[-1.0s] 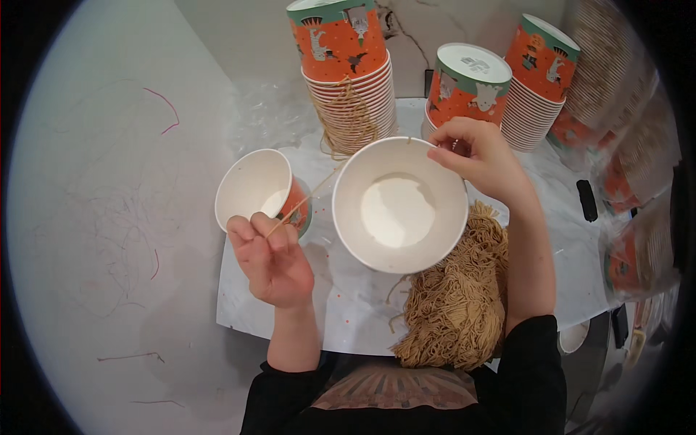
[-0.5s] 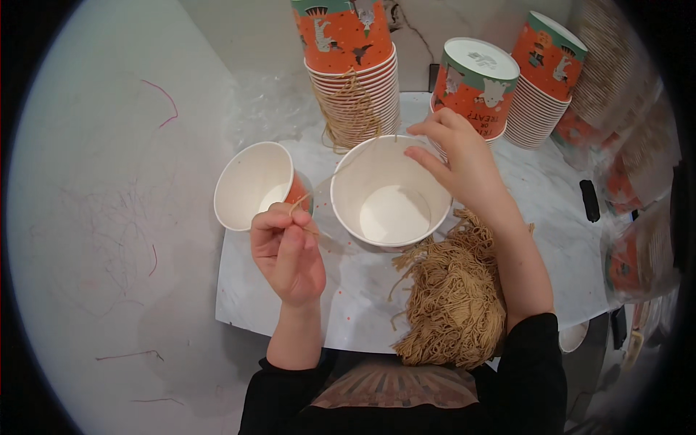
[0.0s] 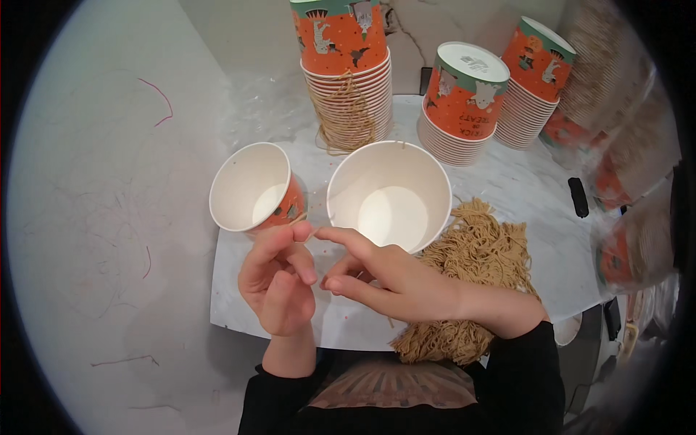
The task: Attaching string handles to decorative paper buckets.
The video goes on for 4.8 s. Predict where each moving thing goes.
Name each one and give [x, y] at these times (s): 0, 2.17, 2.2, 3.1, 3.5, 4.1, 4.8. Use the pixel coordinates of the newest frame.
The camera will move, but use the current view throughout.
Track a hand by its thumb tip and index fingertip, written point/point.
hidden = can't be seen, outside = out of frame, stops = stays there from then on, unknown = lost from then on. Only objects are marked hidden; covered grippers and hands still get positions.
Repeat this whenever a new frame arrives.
tan string handle: [303, 216] [313, 197] [315, 196] [329, 203] [330, 213] [345, 219] [362, 223]
left hand: [281, 276]/[277, 220] [345, 258]/[330, 219] [346, 258]/[332, 219] [304, 274]/[305, 215] [283, 256]/[315, 208] [265, 264]/[335, 214] [371, 294]/[368, 262]
right hand: [334, 283]/[322, 244] [504, 298]/[492, 282] [508, 297]/[497, 276] [405, 275]/[412, 260] [425, 167]/[415, 162] [384, 257]/[368, 251] [398, 258]/[406, 255]

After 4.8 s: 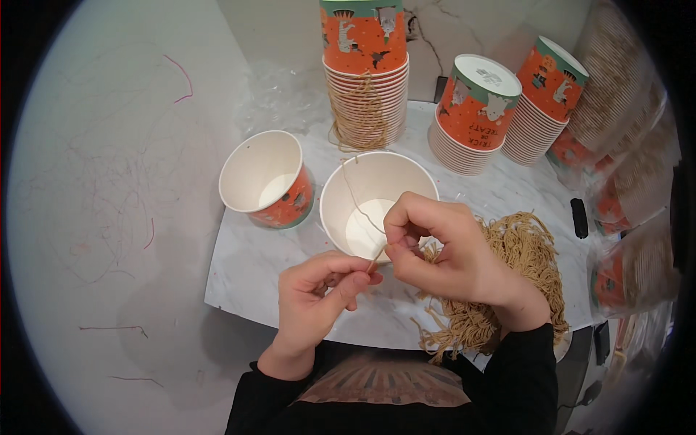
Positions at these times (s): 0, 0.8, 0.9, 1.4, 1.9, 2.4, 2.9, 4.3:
orange Halloween paper bucket: [375, 203] [375, 203] [375, 203] [383, 201] [400, 194] [372, 193] [373, 198] [342, 235]
tan string handle: [364, 215] [368, 220] [371, 220] [344, 200] [364, 228] [388, 262] [392, 261] [369, 240]
left hand: [366, 286]/[366, 255] [345, 283]/[334, 249] [338, 258]/[330, 225] [393, 268]/[393, 239] [362, 224]/[357, 203] [377, 257]/[360, 201] [389, 259]/[372, 200] [349, 241]/[350, 233]
right hand: [396, 252]/[403, 249] [385, 312]/[386, 301] [386, 328]/[384, 317] [379, 382]/[372, 370] [382, 278]/[376, 268] [395, 222]/[396, 209] [398, 227]/[396, 210] [379, 240]/[377, 232]

